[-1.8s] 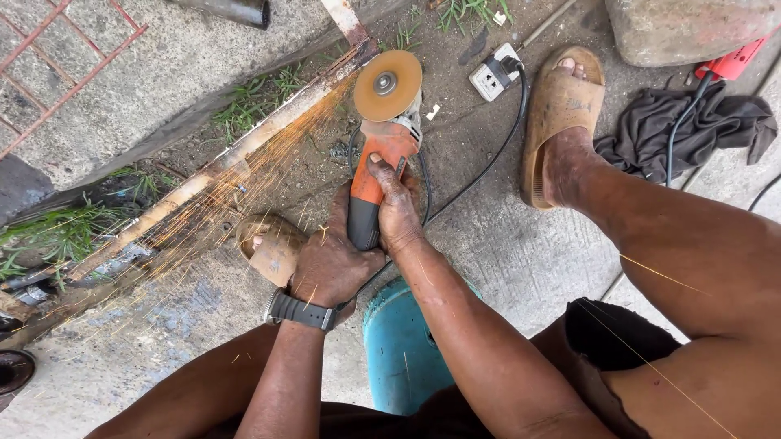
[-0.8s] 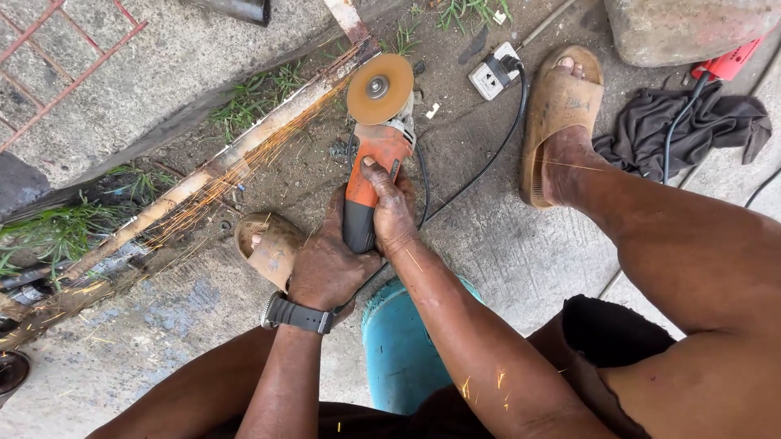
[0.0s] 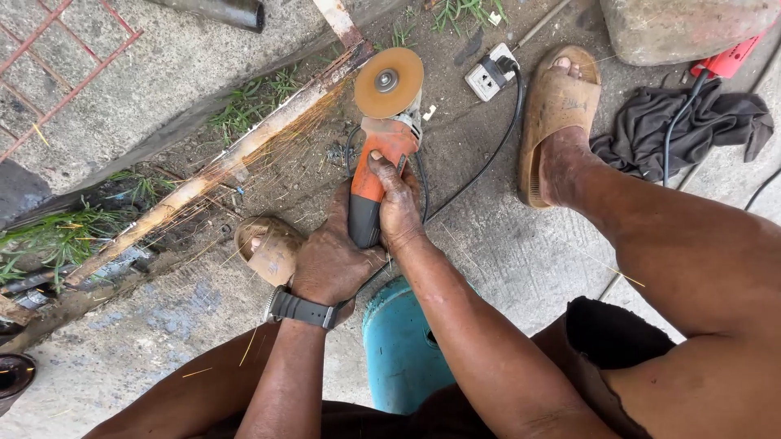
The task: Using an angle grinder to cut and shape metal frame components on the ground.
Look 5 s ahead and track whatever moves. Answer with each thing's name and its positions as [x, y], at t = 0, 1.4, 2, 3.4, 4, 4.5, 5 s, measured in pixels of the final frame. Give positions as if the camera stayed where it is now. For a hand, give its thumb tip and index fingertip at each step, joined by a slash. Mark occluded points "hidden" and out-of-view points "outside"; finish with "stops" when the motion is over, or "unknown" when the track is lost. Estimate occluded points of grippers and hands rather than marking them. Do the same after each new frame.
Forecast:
orange and grey angle grinder: [382, 151] [376, 154] [379, 154] [374, 154] [534, 106] [563, 219] [485, 268]
long rusty white metal bar: [220, 167] [220, 167] [220, 167] [220, 167] [220, 167] [130, 205] outside
U-shaped rusty white metal frame: [338, 19] [338, 19] [338, 19] [338, 19] [338, 19] outside outside
left hand: [381, 249]/[350, 188] [375, 253]/[341, 192] [379, 254]/[346, 192] [380, 253]/[343, 194] [281, 148]/[294, 147] [162, 147]/[192, 142] outside
right hand: [374, 159]/[383, 151] [369, 162]/[377, 154] [373, 163]/[379, 152] [370, 166]/[375, 153] [501, 123]/[522, 91] [545, 254]/[548, 191] [460, 315]/[471, 237]

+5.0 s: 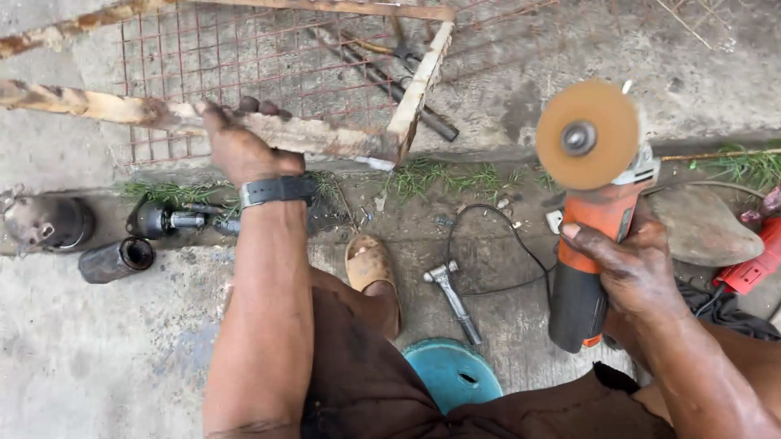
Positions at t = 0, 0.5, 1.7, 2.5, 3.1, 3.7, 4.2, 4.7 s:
orange and grey angle grinder: [598, 213] [510, 201] [431, 185] [434, 192] [432, 190] [434, 197] stops
long rusty white metal bar: [159, 115] [168, 128] [206, 160] [214, 163] stops
U-shaped rusty white metal frame: [422, 76] [382, 103] [347, 133] [349, 136] [343, 138] [339, 140] stops
left hand: [194, 102]/[203, 90] [158, 127]/[178, 117] [112, 137]/[134, 139] [116, 133]/[146, 129] [108, 133]/[149, 129] [117, 133]/[155, 137] stops
right hand: [577, 236]/[594, 201] [503, 250]/[522, 174] [460, 209]/[434, 144] [465, 219]/[438, 151] [461, 218]/[440, 149] [464, 231]/[434, 156] [454, 225]/[432, 155] [450, 224]/[427, 155]

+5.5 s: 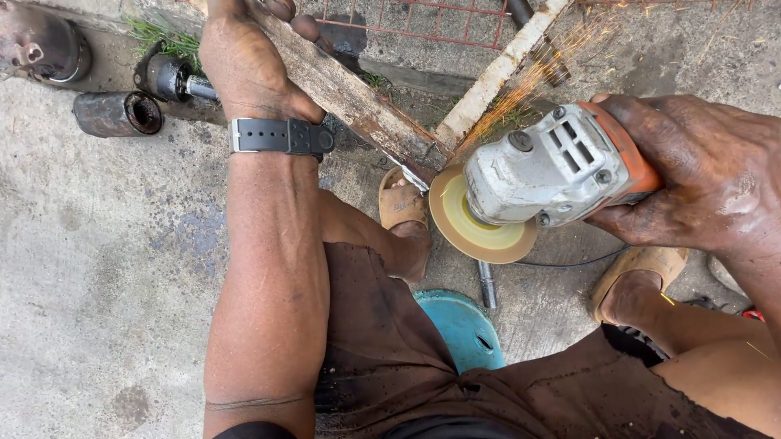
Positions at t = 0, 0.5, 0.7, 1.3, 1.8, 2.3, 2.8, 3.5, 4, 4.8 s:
orange and grey angle grinder: [570, 162] [577, 156] [576, 155] [571, 152] [567, 151] [568, 147] [569, 141] [582, 154] [583, 144] [574, 147]
long rusty white metal bar: [303, 59] [306, 65] [306, 65] [304, 70] [300, 72] [302, 72] [300, 74] [306, 75] [306, 77] [308, 82]
U-shaped rusty white metal frame: [506, 63] [505, 69] [506, 69] [504, 72] [500, 72] [500, 72] [497, 73] [497, 77] stops
left hand: outside outside outside outside outside/[266, 6] outside/[264, 11] outside/[264, 7] outside/[269, 8] [234, 4]/[272, 12] [217, 5]/[277, 7]
right hand: [585, 206]/[598, 107] [599, 207]/[602, 94] [607, 215]/[585, 101] [615, 213]/[580, 96] [617, 204]/[582, 87] [624, 207]/[580, 89] [623, 202]/[588, 81] [629, 211]/[599, 100] [627, 207]/[588, 89] [622, 207]/[575, 96]

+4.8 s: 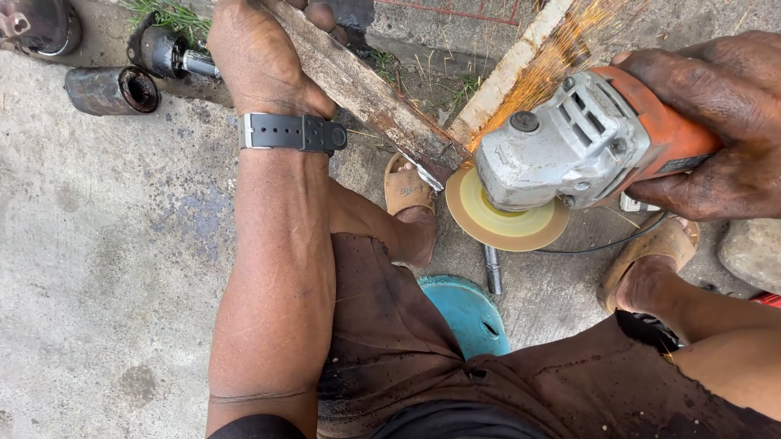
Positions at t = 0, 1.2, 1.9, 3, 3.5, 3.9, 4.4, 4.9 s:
orange and grey angle grinder: [593, 137] [588, 146] [734, 152] outside outside outside outside outside
long rusty white metal bar: [317, 56] [317, 54] [371, 33] [381, 28] [413, 24] [404, 52] stops
U-shaped rusty white metal frame: [515, 63] [518, 65] [564, 53] [546, 40] stops
left hand: outside outside outside [436, 71]/[442, 80] [475, 73]/[475, 67] [615, 173]/[696, 164] [745, 308]/outside outside
right hand: [638, 200]/[599, 82] [628, 202]/[598, 81] [713, 221]/[738, 100] outside outside outside outside outside

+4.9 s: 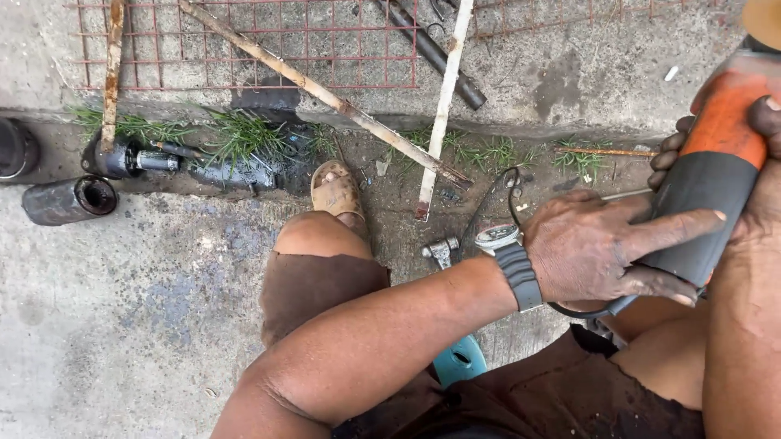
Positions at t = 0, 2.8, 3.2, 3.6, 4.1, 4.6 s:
orange and grey angle grinder: [726, 134] [561, 65] [558, 61] [567, 71] stops
long rusty white metal bar: [325, 95] [325, 95] [325, 95] [329, 70] [379, 14] outside
right hand: [765, 103]/[693, 116] [532, 86]/[557, 72] [529, 83]/[559, 71] [389, 104]/[396, 80] [468, 83]/[460, 59] [600, 115]/[630, 84]

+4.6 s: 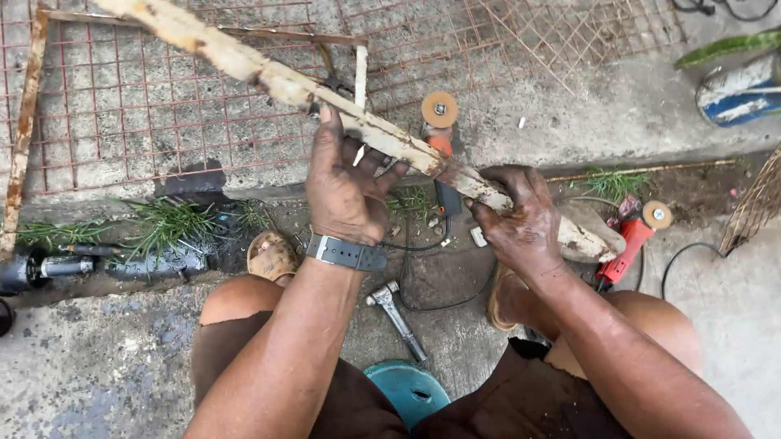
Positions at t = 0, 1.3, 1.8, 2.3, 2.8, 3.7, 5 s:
long rusty white metal bar: [336, 110] [308, 119] [363, 130] [388, 151] [394, 156] [399, 164] [352, 153]
left hand: [328, 111]/[341, 114] [401, 164]/[387, 151] [416, 165]/[409, 160] [417, 174]/[397, 154] [415, 175]/[389, 159] [413, 169]/[396, 156] [376, 149]/[376, 152]
right hand: [469, 195]/[483, 171] [488, 244]/[492, 219] [467, 259]/[464, 240] [458, 271]/[450, 250] [454, 269]/[456, 271] [441, 274]/[455, 270] [439, 264]/[442, 258]

